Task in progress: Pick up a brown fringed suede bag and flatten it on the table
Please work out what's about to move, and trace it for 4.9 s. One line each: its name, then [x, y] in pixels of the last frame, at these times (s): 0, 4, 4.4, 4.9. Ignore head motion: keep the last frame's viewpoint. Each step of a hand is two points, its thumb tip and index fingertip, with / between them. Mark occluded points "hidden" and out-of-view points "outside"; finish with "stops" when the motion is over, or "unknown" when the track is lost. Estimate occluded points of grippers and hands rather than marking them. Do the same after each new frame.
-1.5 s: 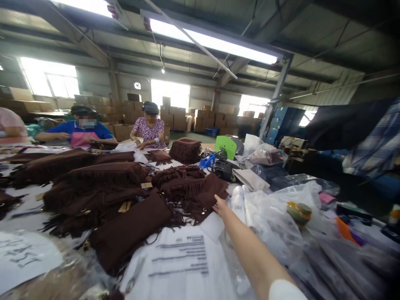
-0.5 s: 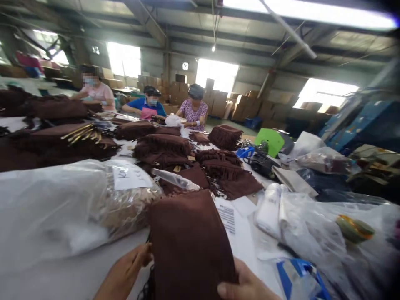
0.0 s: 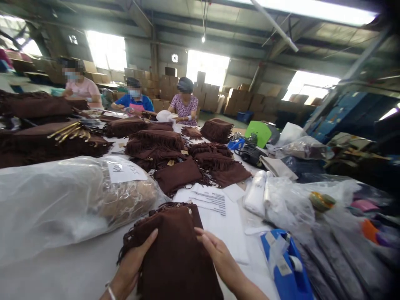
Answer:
brown fringed suede bag: [178, 176] [178, 176] [182, 175] [190, 172]
left hand: [158, 237]/[160, 237] [176, 172]/[172, 172] [181, 169]/[178, 166] [190, 165]/[186, 166]

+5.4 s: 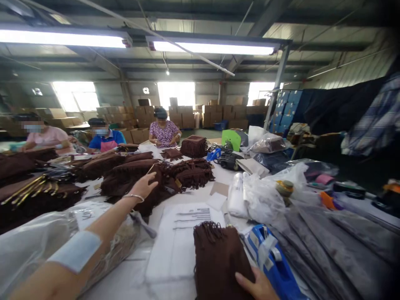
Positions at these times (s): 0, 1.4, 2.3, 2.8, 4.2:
brown fringed suede bag: [222, 262] outside outside outside outside
left hand: [162, 184]/[158, 179] outside/[147, 290] outside outside outside
right hand: [238, 273]/[230, 263] outside outside outside outside

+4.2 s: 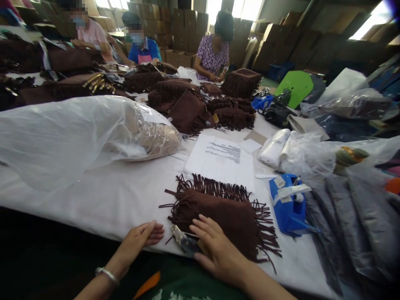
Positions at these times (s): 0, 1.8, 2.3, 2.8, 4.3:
brown fringed suede bag: [219, 221] [213, 211] [216, 216] [211, 214] [208, 212]
left hand: [160, 222]/[164, 229] [186, 199]/[181, 198] unknown
right hand: [205, 250]/[193, 230] [269, 252]/[260, 241] [266, 208]/[245, 196] [270, 215]/[255, 207] [225, 193]/[219, 184]

